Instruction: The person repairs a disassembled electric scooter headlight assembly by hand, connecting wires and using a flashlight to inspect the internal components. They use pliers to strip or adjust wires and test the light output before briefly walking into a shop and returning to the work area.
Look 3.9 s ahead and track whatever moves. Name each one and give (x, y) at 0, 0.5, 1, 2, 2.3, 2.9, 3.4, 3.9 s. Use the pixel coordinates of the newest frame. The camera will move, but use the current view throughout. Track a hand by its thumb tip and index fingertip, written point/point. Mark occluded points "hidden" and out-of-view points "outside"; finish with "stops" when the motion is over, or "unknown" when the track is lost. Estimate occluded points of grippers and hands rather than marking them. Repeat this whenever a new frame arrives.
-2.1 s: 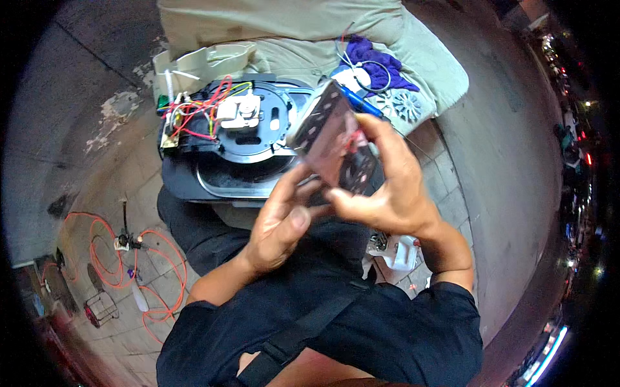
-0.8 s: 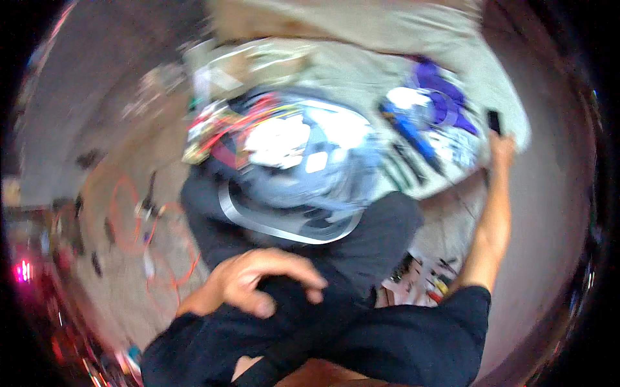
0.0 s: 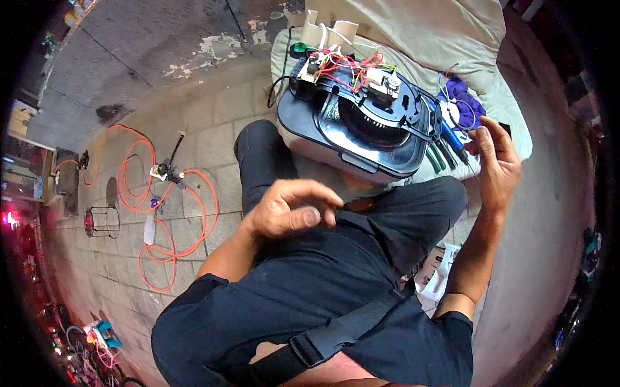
long red wire: (354, 66) (340, 70) (344, 69) (359, 67) stops
left hand: (316, 220)/(338, 203) (297, 69)/(299, 62) (293, 50)/(294, 44) (300, 90)/(306, 77) (314, 89)/(311, 77) stops
right hand: (482, 131)/(481, 119) (361, 61)/(362, 60) (362, 66)/(370, 68) (479, 214)/(484, 219) (478, 152)/(480, 158) (427, 101)/(428, 97) (404, 99)/(404, 91) (383, 98)/(365, 86)

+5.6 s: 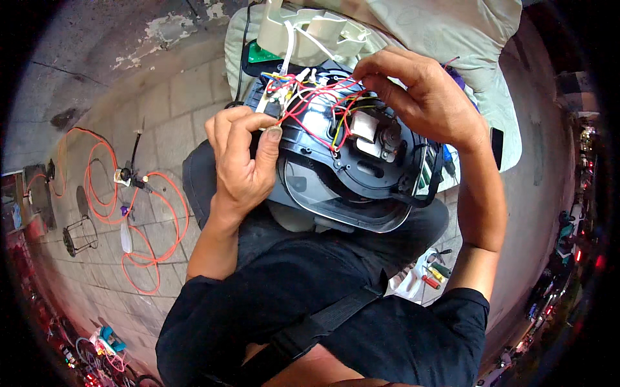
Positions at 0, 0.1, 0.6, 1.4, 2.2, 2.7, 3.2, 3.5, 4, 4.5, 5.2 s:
opened black appliance with exposed wiring: (347, 150) (348, 149) (342, 153) (347, 128) (325, 153) (329, 163) (326, 161) (325, 157) (312, 156) (311, 158) (308, 162)
long red wire: (339, 87) (342, 90) (329, 77) (311, 117) (308, 188) (319, 189) (372, 140) stops
left hand: (277, 131)/(271, 120) (277, 131)/(271, 120) (280, 131)/(274, 121) (309, 164)/(319, 142) (313, 178)/(298, 173) (302, 185)/(307, 180) (295, 133)/(269, 83) (294, 142)/(277, 80) (295, 137)/(275, 80) (295, 140)/(272, 85) (301, 135)/(275, 65)
right hand: (374, 85)/(364, 76) (374, 85)/(360, 74) (362, 101)/(349, 73) (322, 199)/(307, 175) (357, 108)/(346, 89) (315, 125)/(301, 112) (312, 129)/(308, 118) (316, 139)/(309, 124) (322, 130)/(308, 112) (322, 125)/(308, 109) (313, 133)/(320, 117)

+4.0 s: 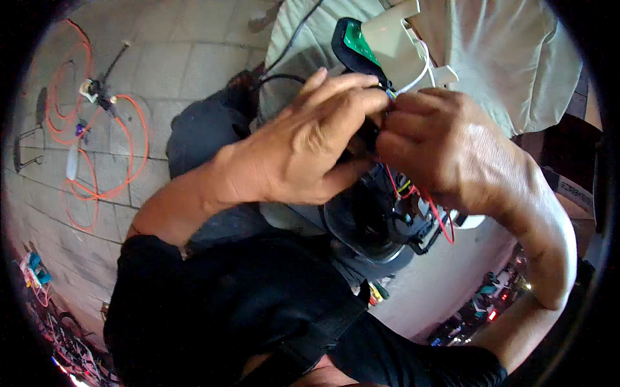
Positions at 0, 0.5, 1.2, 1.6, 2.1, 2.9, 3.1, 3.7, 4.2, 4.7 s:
opened black appliance with exposed wiring: (368, 192) (362, 190) (357, 192) (363, 192) (362, 195) (357, 193) (357, 191) (361, 186) (374, 190) (384, 186)
small gray microswitch: hidden hidden hidden hidden hidden hidden hidden hidden (438, 165) (424, 162)
left hand: (357, 161)/(389, 103) (357, 166)/(385, 107) (365, 162)/(401, 88) (357, 160)/(400, 96) (352, 158)/(394, 97) (356, 160)/(393, 99) (358, 161)/(393, 100) (366, 164)/(392, 99) (355, 170)/(379, 101) (354, 171)/(375, 104)
right hand: (402, 181)/(402, 160) (396, 171)/(394, 148) (386, 174)/(404, 166) (391, 175)/(398, 163) (394, 182)/(393, 168) (389, 173)/(392, 158) (395, 171)/(393, 154) (408, 190)/(396, 184) (440, 176)/(439, 164) (424, 178)/(429, 160)

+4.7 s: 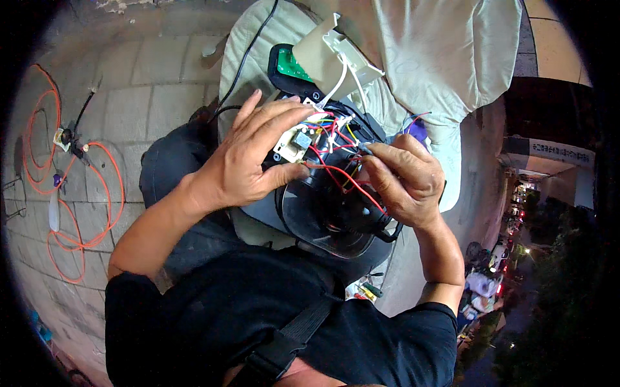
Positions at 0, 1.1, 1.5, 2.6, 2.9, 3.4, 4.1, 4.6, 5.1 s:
opened black appliance with exposed wiring: (334, 182) (307, 186) (307, 184) (305, 179) (307, 178) (319, 180) (328, 185) stops
small gray microswitch: (363, 150) (354, 186) (367, 178) (368, 162) (374, 156) (383, 143) (385, 133) (388, 133) (389, 135)
left hand: (304, 174)/(308, 111) (293, 177)/(295, 112) unknown
right hand: (367, 165)/(367, 147) (358, 193)/(365, 176) (370, 188)/(374, 168) (373, 176)/(374, 161) (378, 170)/(375, 159) (393, 151)/(374, 155) (394, 145)/(371, 153) (396, 134)/(378, 151) (397, 136)/(375, 150)

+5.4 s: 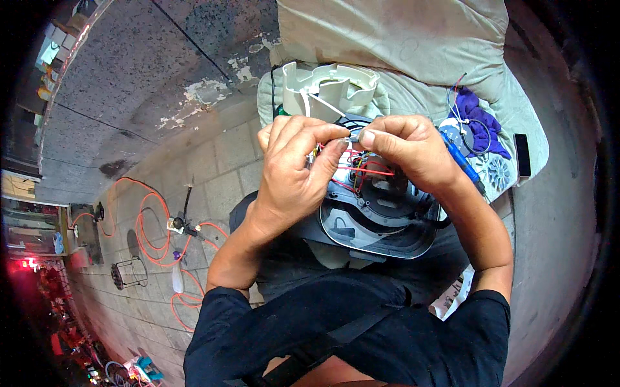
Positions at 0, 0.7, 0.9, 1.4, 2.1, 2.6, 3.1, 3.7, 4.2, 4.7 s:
right hand: (364, 136)/(356, 148) (361, 140)/(353, 145) (360, 141)/(352, 147) (362, 141)/(352, 146) (362, 148)/(357, 145) (361, 149)/(358, 146) (362, 149)/(358, 145) (360, 148)/(353, 147) (362, 150)/(348, 149) (366, 153)/(348, 151)

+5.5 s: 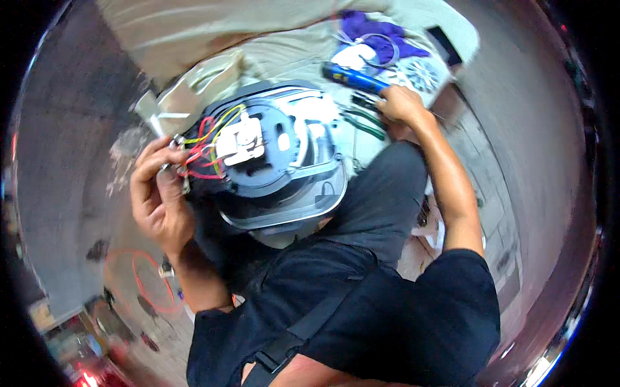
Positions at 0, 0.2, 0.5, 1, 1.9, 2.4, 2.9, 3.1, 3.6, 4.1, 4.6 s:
black flashlight: (368, 103) (387, 107) (398, 77) (390, 82) (310, 150) (281, 143) (289, 161) (281, 169) (250, 172) (247, 176) (233, 195)
small gray microswitch: (167, 167) (164, 154) (151, 137) (153, 139) (176, 138) (195, 148) (171, 144) (158, 149) (161, 146) (177, 159) (182, 167)
left hand: (171, 166)/(175, 154) (164, 160)/(163, 144) (153, 148)/(153, 129) (153, 149)/(156, 132) (175, 151)/(174, 138) (197, 156)/(190, 148) (176, 153)/(171, 138) (162, 156)/(162, 137) (162, 154)/(162, 138) (176, 167)/(175, 154) (187, 184)/(188, 176)
right hand: (382, 104)/(388, 102) (386, 109)/(392, 103) (397, 85)/(402, 80) (400, 76)/(396, 86) (351, 174)/(335, 126) (309, 164)/(287, 141) (312, 182)/(301, 157) (304, 188)/(295, 164) (281, 195)/(279, 168) (274, 193)/(279, 167) (258, 206)/(260, 180)

